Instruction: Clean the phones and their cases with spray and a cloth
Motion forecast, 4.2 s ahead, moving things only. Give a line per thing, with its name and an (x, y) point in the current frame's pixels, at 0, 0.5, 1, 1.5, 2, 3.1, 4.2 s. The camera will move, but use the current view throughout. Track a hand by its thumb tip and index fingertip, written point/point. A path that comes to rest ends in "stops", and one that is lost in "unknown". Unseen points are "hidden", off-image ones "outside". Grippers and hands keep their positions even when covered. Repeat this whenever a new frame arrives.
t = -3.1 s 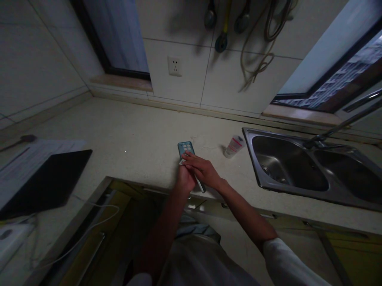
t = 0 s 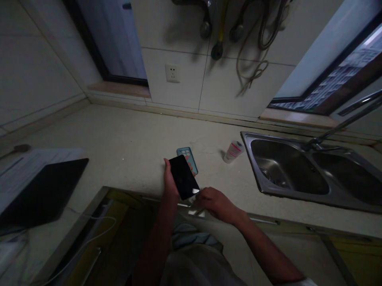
black smartphone: (184, 176) (175, 172) (168, 168) stops
light blue cartoon phone case: (188, 161) (188, 161) (188, 161) (188, 161) (194, 165) (203, 170) (200, 172)
small white cleaning wipe: (193, 199) (200, 171) (196, 173) (200, 178) (200, 186) (194, 171) hidden
right hand: (198, 202)/(194, 202) (204, 174)/(199, 170) (197, 177)/(197, 177) (200, 178)/(202, 180) (201, 189)/(200, 189) (197, 182)/(195, 183) (196, 166)/(193, 166)

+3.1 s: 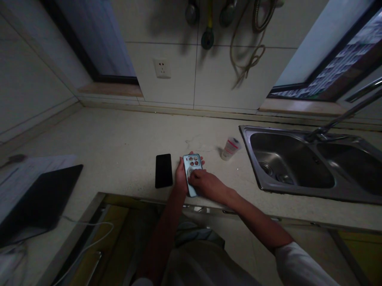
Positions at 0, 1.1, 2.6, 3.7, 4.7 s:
light blue cartoon phone case: (194, 174) (192, 176) (196, 183) (192, 174) (199, 178)
small white cleaning wipe: (190, 172) hidden (189, 162) (200, 183) (205, 155)
left hand: (182, 157)/(193, 152) (191, 162)/(195, 163) (186, 163)/(198, 163) (179, 157)/(198, 159) (194, 160)/(199, 162)
right hand: (193, 183)/(191, 184) (191, 167)/(188, 167) (193, 174)/(186, 172) (206, 190)/(202, 194) (212, 154)/(207, 151)

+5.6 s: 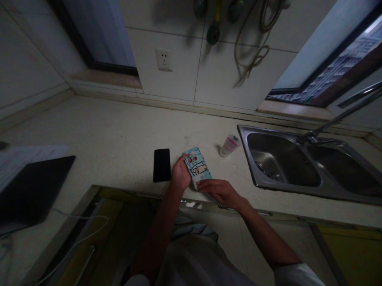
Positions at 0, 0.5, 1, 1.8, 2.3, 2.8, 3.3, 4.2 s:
light blue cartoon phone case: (198, 168) (199, 170) (198, 169) (200, 170) (204, 176) (197, 172) (198, 173) (205, 181)
small white cleaning wipe: (197, 185) (199, 164) (200, 171) (196, 172) (202, 163) (205, 177) (214, 171) (193, 164)
left hand: (187, 154)/(193, 153) (191, 155)/(193, 158) (188, 156)/(190, 161) (189, 160)/(191, 162) (195, 160)/(197, 163) (186, 160)/(188, 162) (187, 159)/(189, 161) (199, 167)/(197, 163)
right hand: (209, 192)/(200, 194) (203, 167)/(197, 164) (205, 174)/(199, 172) (204, 179)/(198, 177) (205, 165)/(200, 162) (208, 185)/(205, 186) (219, 166)/(219, 161) (197, 166)/(189, 164)

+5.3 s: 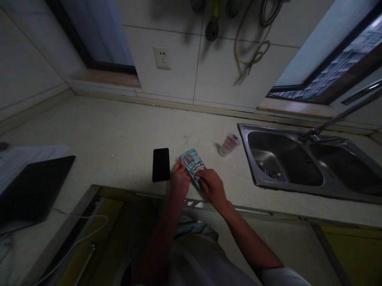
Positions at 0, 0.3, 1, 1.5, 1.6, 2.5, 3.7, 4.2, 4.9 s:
light blue cartoon phone case: (195, 168) (194, 169) (193, 167) (196, 173) (200, 176) (204, 176) (202, 159) (199, 165) (191, 169)
small white cleaning wipe: (198, 175) (188, 171) (207, 185) (214, 172) (213, 173) (202, 153) (194, 169) (213, 166) (210, 167)
left hand: (187, 161)/(186, 160) (186, 164)/(185, 162) (180, 165)/(180, 160) (181, 165)/(182, 163) (186, 166)/(187, 165) (200, 160)/(201, 160) (198, 172)/(198, 165) (200, 182)/(209, 169) (186, 169)/(182, 161)
right hand: (200, 178)/(194, 176) (190, 172)/(184, 171) (209, 186)/(205, 185) (212, 174)/(214, 173) (210, 175)/(210, 173) (203, 154)/(198, 153) (202, 179)/(190, 178) (215, 162)/(210, 163) (209, 162)/(211, 168)

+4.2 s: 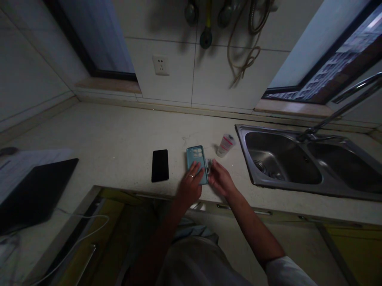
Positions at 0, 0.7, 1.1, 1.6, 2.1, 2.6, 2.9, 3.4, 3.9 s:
black smartphone: (160, 165) (160, 165) (160, 165) (159, 165) (158, 167) (160, 168) (175, 167) (184, 167) (186, 167)
light blue cartoon phone case: (196, 164) (189, 169) (186, 167) (183, 166) (183, 166) (183, 166) (185, 166) (188, 167) (187, 167)
left hand: (198, 181)/(206, 169) (185, 169)/(181, 162) (179, 168)/(178, 164) (169, 165)/(154, 155) (170, 163)/(160, 152) (168, 163)/(159, 159) (183, 161)/(174, 156) (192, 161)/(179, 157) (190, 160)/(181, 157)
right hand: (211, 161)/(208, 163) (207, 162)/(208, 168) (213, 164)/(216, 167) (195, 175)/(194, 171) (190, 171)/(189, 163) (190, 170)/(189, 164) (191, 168)/(189, 165) (193, 167)/(191, 167) (191, 165)/(195, 168)

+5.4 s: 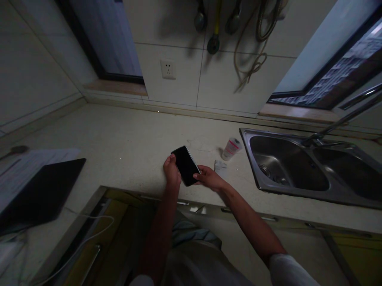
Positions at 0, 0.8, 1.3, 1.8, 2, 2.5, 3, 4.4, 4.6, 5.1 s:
black smartphone: (186, 165) (189, 161) (179, 161) (177, 163) stops
light blue cartoon phone case: (186, 166) (188, 162) (179, 161) (177, 164) stops
small white cleaning wipe: (220, 167) (220, 167) (220, 167) (218, 167) (215, 167) (214, 168) (215, 169) (199, 164) stops
left hand: (176, 153)/(177, 157) (178, 150)/(175, 149) (179, 161)/(176, 159) (173, 159)/(173, 158) (180, 159)/(170, 155) (186, 161)/(173, 149) (184, 162)/(167, 151) (164, 169)/(164, 165) (163, 171)/(163, 167) (186, 163)/(169, 150)
right hand: (193, 177)/(191, 172) (195, 173)/(198, 164) (198, 172)/(196, 170) (220, 170)/(218, 163) (219, 171)/(215, 167) (220, 173)/(216, 169) (224, 172)/(222, 167) (218, 167)/(216, 169) (219, 172)/(218, 172) (218, 171)/(216, 171)

